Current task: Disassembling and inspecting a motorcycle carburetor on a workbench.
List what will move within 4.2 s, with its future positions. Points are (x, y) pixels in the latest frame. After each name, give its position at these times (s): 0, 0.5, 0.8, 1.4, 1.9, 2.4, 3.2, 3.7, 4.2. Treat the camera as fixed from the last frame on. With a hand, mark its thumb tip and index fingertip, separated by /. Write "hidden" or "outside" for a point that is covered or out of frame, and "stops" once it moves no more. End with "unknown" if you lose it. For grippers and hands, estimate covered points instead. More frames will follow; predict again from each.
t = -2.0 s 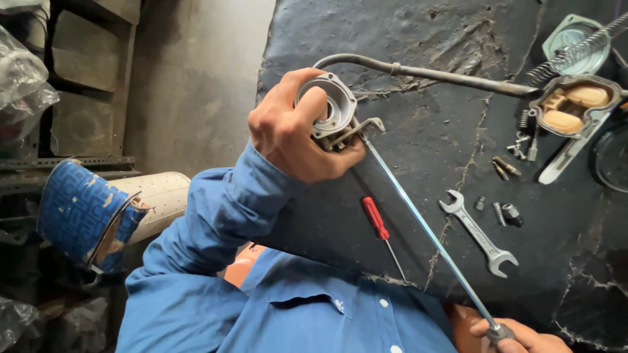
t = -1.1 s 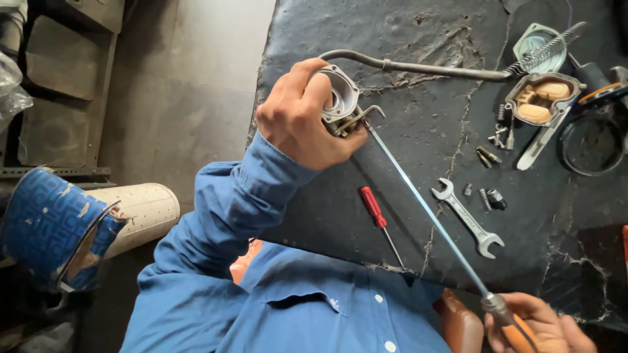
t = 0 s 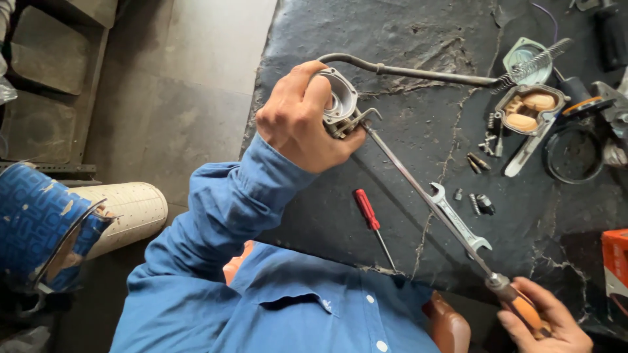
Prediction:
silver carburetor body with hose: (338, 102) (345, 95) (348, 101) (354, 104) (356, 103) (357, 104) (356, 103) (355, 102) (349, 99)
long orange-handled screwdriver: (456, 231) outside outside (623, 134) stops
small red screwdriver: (376, 227) (376, 227) (376, 227) (376, 227) (442, 182) (428, 174) (428, 175) (424, 169) (445, 134)
flat metal cable bracket: (361, 118) (371, 110) (368, 115) (375, 120) (379, 120) (387, 117) (386, 115) (385, 112) (379, 105)
left hand: (356, 119)/(329, 93) (368, 112)/(334, 100) (368, 117)/(342, 89) (361, 137)/(359, 77) (367, 136)/(356, 84) (376, 136)/(348, 98) (375, 136)/(347, 97) (376, 133)/(349, 96) (376, 126)/(338, 90)
right hand: (508, 312)/(525, 288) (611, 277)/outside (597, 233)/outside (382, 209)/(397, 196) (463, 198)/(480, 192) (452, 187)/(458, 183) (448, 190)/(456, 186) (437, 178)/(443, 165) (467, 137)/(469, 116)

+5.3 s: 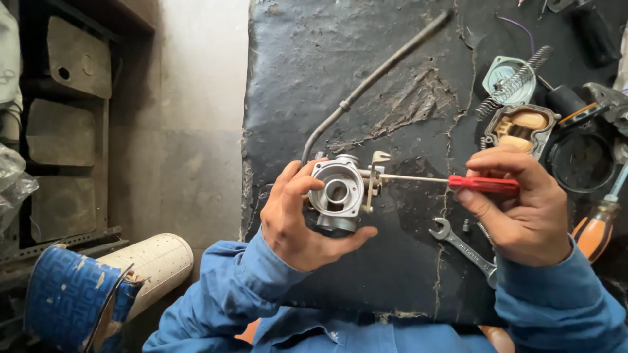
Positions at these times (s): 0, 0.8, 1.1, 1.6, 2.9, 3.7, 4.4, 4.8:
small red screwdriver: (452, 182) (451, 180) (448, 180) (451, 177) (451, 180) (466, 181) (441, 204) (440, 208)
left hand: (367, 228)/(317, 178) (366, 229)/(318, 176) (363, 229)/(316, 174) (363, 229)/(315, 174) (361, 228)/(316, 153) stops
right hand: (466, 186)/(476, 161) (467, 189)/(471, 164) (465, 179)/(460, 168) (468, 183)/(471, 163) (462, 186)/(467, 165) (484, 184)/(477, 174) (459, 204)/(453, 196) (444, 216)/(449, 199)

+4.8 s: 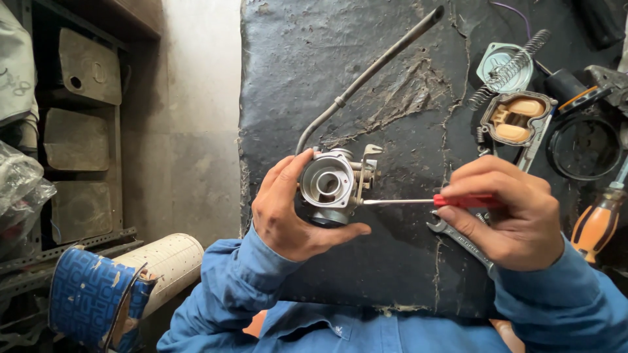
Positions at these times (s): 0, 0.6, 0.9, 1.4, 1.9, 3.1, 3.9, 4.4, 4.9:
right hand: (441, 210)/(446, 192) (454, 204)/(447, 186) (455, 213)/(449, 195) (458, 210)/(454, 189) (454, 211)/(451, 193) (463, 209)/(458, 191) (449, 218)/(454, 190) (462, 215)/(462, 187) (462, 206)/(457, 186)

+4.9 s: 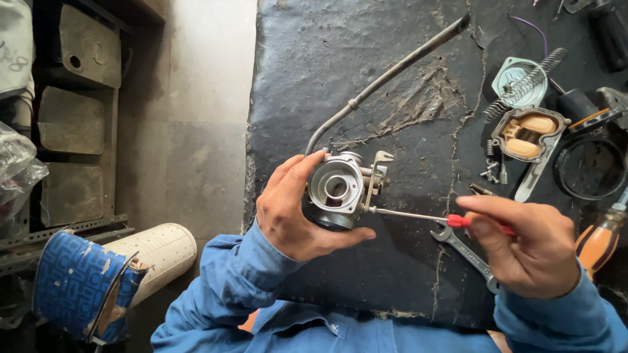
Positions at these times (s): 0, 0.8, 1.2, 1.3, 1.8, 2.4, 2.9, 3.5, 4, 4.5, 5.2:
silver carburetor body with hose: (338, 187) (340, 187) (335, 193) (334, 193) (335, 201) (335, 208) (330, 206) (320, 208) (311, 195) (307, 191) (302, 194)
small red screwdriver: (449, 221) (422, 221) (457, 187) (472, 184) (441, 198) (438, 191) (463, 170) (445, 208) (439, 241) (353, 276) (410, 209)
flat metal cable bracket: (374, 177) (375, 173) (371, 173) (371, 174) (369, 179) (362, 177) (423, 148) (441, 169) stops
small silver screw: (372, 210) (374, 210) (365, 243) stops
left hand: (365, 233)/(320, 152) (365, 229)/(321, 152) (362, 234)/(319, 157) (361, 235)/(318, 159) (361, 240)/(317, 169) (359, 247)/(315, 173) (354, 241)/(310, 170) (323, 226)/(293, 166) (314, 212)/(288, 155) (311, 208)/(284, 148) (305, 214)/(274, 152)
right hand: (471, 218)/(468, 197) (441, 221)/(434, 201) (473, 189)/(468, 173) (466, 195)/(471, 180) (388, 192)/(427, 200) (380, 183)/(418, 193) (435, 159)/(455, 172) (444, 205)/(477, 200) (432, 260)/(450, 257) (369, 279)/(364, 269) (433, 208)/(420, 195)

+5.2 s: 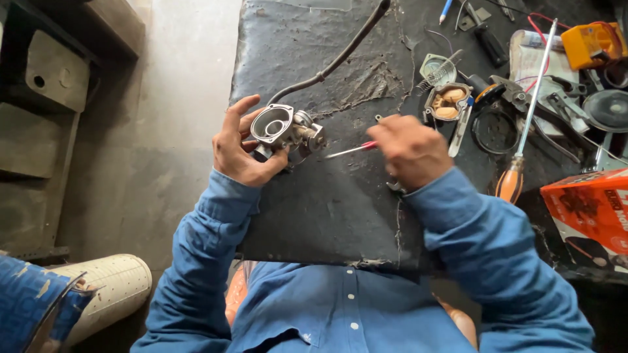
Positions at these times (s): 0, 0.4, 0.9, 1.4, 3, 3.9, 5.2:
silver carburetor body with hose: (279, 130) (277, 133) (305, 160) (309, 169) (325, 173) (334, 177) (361, 215)
small red screwdriver: (366, 146) (421, 108) (447, 122) (470, 137) (438, 182) (358, 181) (359, 160)
left hand: (282, 147)/(255, 95) (279, 150)/(254, 100) (294, 177)/(287, 112) (306, 190)/(309, 133) (313, 196)/(324, 151) (323, 197)/(336, 153) (347, 233)/(362, 199)
right hand: (383, 143)/(372, 132) (421, 116)/(417, 101) (455, 129)/(435, 127) (490, 127)/(469, 147) (472, 172)/(478, 166) (355, 193)/(366, 173) (375, 170)/(360, 126)

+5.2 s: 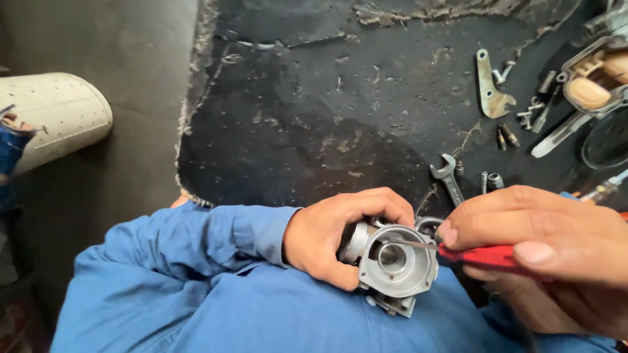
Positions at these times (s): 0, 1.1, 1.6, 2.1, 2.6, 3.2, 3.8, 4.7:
silver carburetor body with hose: (392, 263) (394, 251) (395, 247) stops
small red screwdriver: (453, 253) (441, 237) (441, 226) (430, 218) (420, 206) (445, 242) (443, 249) (437, 232)
left hand: (363, 282)/(401, 232) (364, 273)/(397, 218) (367, 270)/(398, 218) (368, 268)/(397, 215) stops
right hand: (465, 260)/(509, 220) (489, 230)/(474, 207) (474, 220)/(474, 193) (460, 220)/(463, 179) (444, 215)/(445, 152) (454, 258)/(459, 233) (494, 274)/(461, 244) (465, 255)/(475, 229)

